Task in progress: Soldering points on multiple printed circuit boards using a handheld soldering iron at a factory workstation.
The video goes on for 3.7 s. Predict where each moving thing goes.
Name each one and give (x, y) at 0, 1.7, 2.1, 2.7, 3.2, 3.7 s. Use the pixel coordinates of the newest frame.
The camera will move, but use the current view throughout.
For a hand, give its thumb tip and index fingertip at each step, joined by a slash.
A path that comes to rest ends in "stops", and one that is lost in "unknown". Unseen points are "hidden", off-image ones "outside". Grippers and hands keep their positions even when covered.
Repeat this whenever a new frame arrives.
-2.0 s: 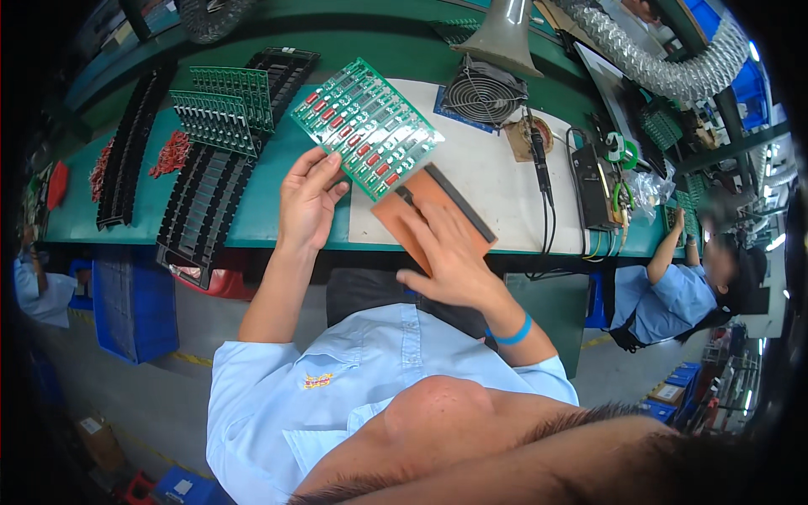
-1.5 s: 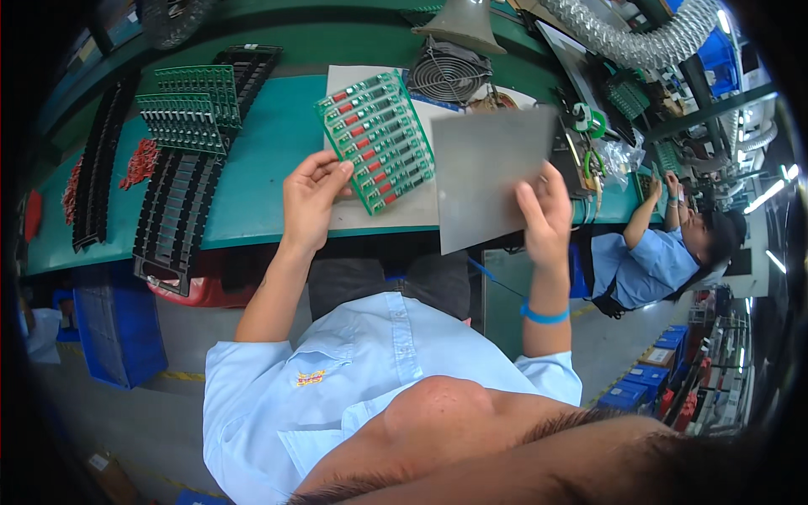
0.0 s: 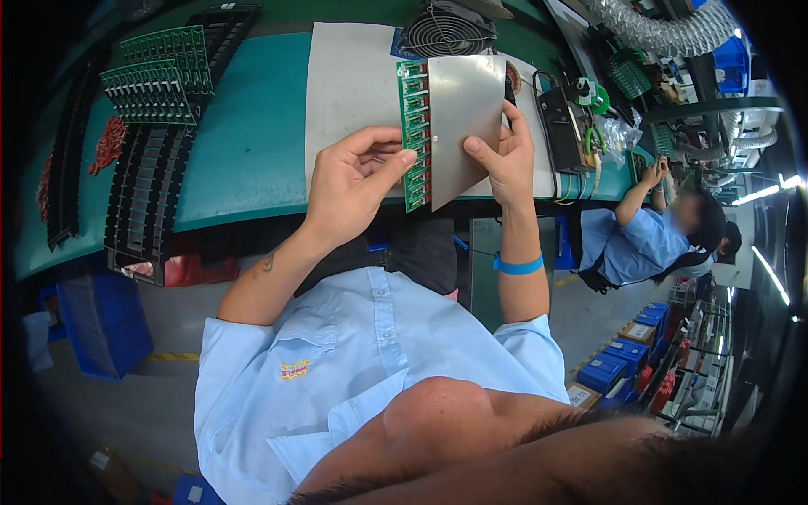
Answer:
green circuit board panel: (417, 134) (399, 167) (391, 135) (390, 125) stops
orange and gray backing plate: (465, 128) (399, 190) (388, 154) (389, 141) stops
black soldering iron: (506, 98) (506, 98) (506, 98) (506, 98) (532, 146) (504, 162)
left hand: (408, 162)/(409, 138) (385, 136)/(386, 116) (384, 118)/(396, 86) (386, 125)/(405, 89) (418, 130)/(430, 96) (415, 132)/(426, 103)
right hand: (460, 144)/(489, 103) (396, 212)/(406, 200) (378, 197)/(387, 168) (504, 116)/(478, 102) (515, 150)/(529, 135) (484, 178)/(496, 152)

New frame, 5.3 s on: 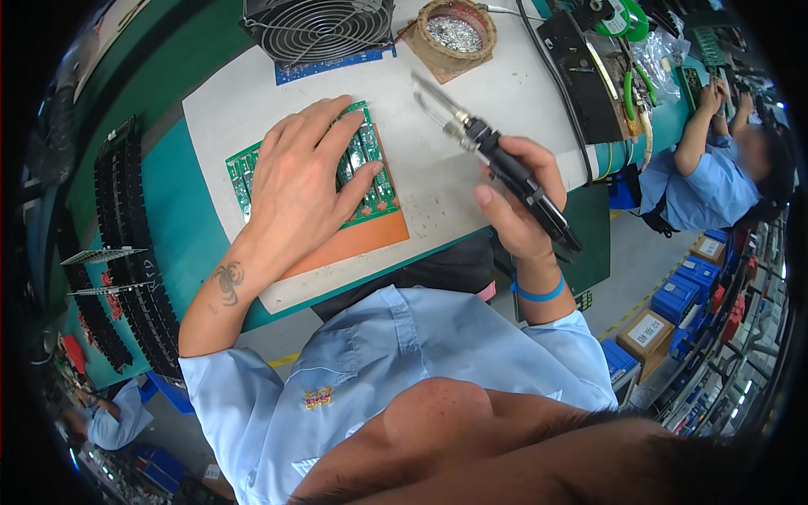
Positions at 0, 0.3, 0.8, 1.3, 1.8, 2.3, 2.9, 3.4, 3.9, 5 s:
black soldering iron: (502, 162) (480, 215) (468, 200) (472, 204) (458, 205) (452, 204) (453, 201) (506, 163) (464, 202) (489, 182)
left hand: (362, 164)/(356, 118) (352, 165)/(346, 117) (348, 172)/(347, 126) (348, 171)/(346, 122) (334, 170)/(333, 122) stops
right hand: (478, 193)/(503, 141) (457, 235)/(462, 186) (445, 223)/(443, 178) (450, 230)/(451, 185) (438, 229)/(434, 181) (433, 228)/(427, 185) (430, 224)/(425, 180) (468, 195)/(483, 146) (443, 221)/(446, 179) (464, 204)/(484, 154)

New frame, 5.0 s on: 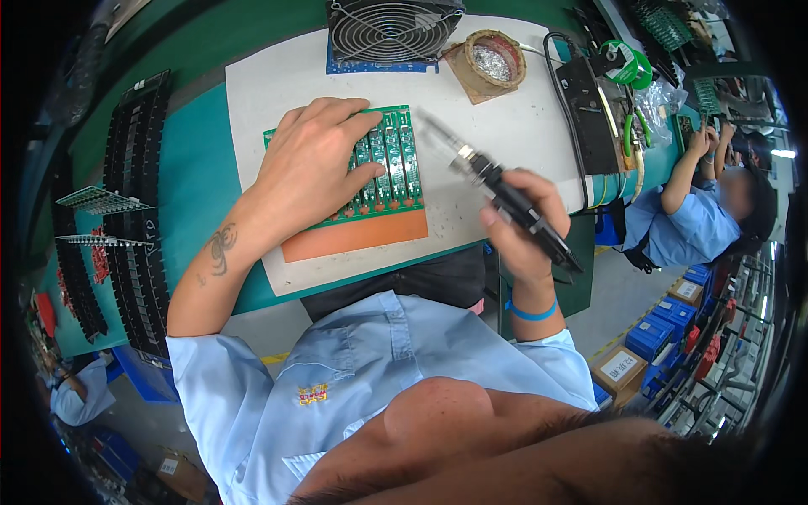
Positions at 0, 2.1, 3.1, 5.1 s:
black soldering iron: (506, 194) (481, 203) (465, 205) (449, 203)
right hand: (481, 211)/(506, 169) (460, 217)/(470, 174) (440, 222)/(440, 185) (428, 224)/(425, 186)

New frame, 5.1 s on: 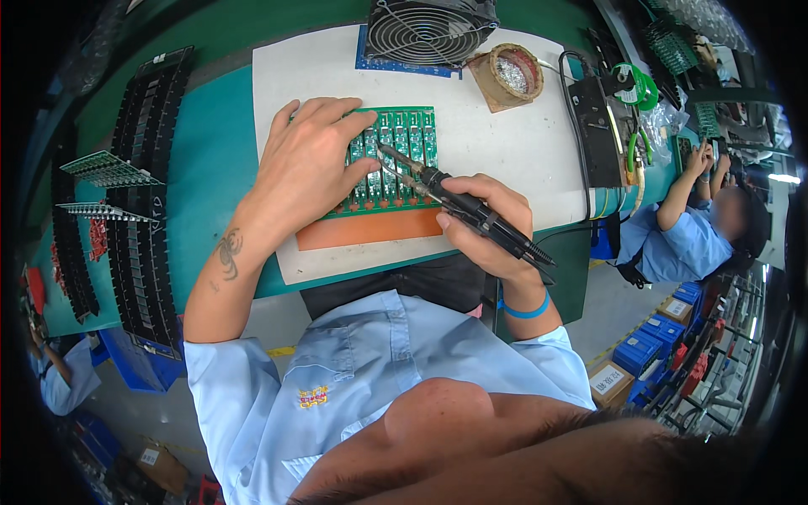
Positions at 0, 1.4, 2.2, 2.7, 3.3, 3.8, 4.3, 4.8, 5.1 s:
black soldering iron: (465, 205) (456, 203) (466, 220) (441, 208) (440, 209) (450, 212) (444, 207) (546, 157) (498, 186)
left hand: (361, 161)/(364, 118) (343, 160)/(350, 120) (346, 165)/(351, 122) (332, 171)/(339, 130) unknown
right hand: (442, 223)/(443, 186) (433, 221)/(431, 185) (445, 241)/(449, 202) (422, 228)/(421, 191) (419, 227)/(414, 190) (428, 232)/(428, 194) (422, 229)/(420, 189) (515, 161)/(543, 133) (479, 208)/(483, 168)

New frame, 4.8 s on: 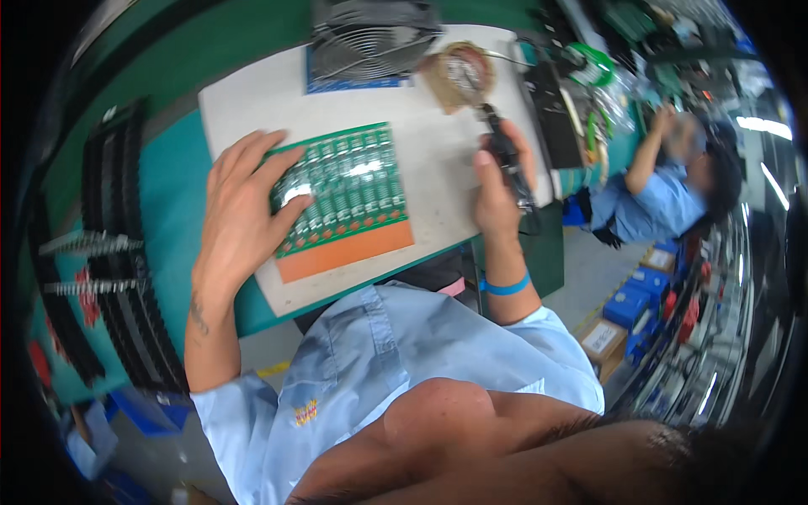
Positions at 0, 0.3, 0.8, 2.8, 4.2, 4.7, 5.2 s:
black soldering iron: (502, 148) (459, 190) (436, 196) (396, 218) (384, 221) (386, 230) (370, 225)
right hand: (472, 156)/(497, 124) (443, 214)/(442, 175) (415, 208)/(421, 176) (381, 241)/(369, 209) (369, 242)/(356, 212) (369, 250)/(357, 216) (359, 247)/(338, 215)

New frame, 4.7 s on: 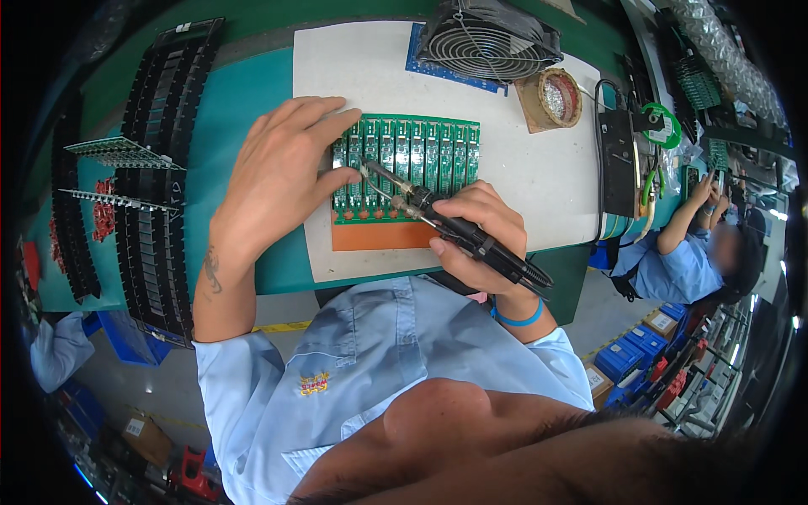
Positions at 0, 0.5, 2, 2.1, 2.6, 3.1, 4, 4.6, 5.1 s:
green circuit board panel: (404, 169) (406, 168) (424, 170) stops
black soldering iron: (454, 227) (440, 217) (552, 182) (556, 181) hidden hidden (570, 187) (578, 183) (582, 183)
left hand: (332, 168)/(346, 122) (323, 170)/(338, 124) (271, 405)/(261, 391) (326, 464)/outside outside outside (307, 491)/(292, 449) (369, 134)/(361, 96) (413, 142)/(424, 120)
right hand: (431, 241)/(432, 206) (420, 235)/(413, 199) (525, 165)/(555, 142) (528, 160)/(559, 140) (538, 132)/(563, 118) (562, 135)/(581, 123) (549, 180)/(571, 160) (558, 171)/(583, 158) (566, 167)/(587, 156)

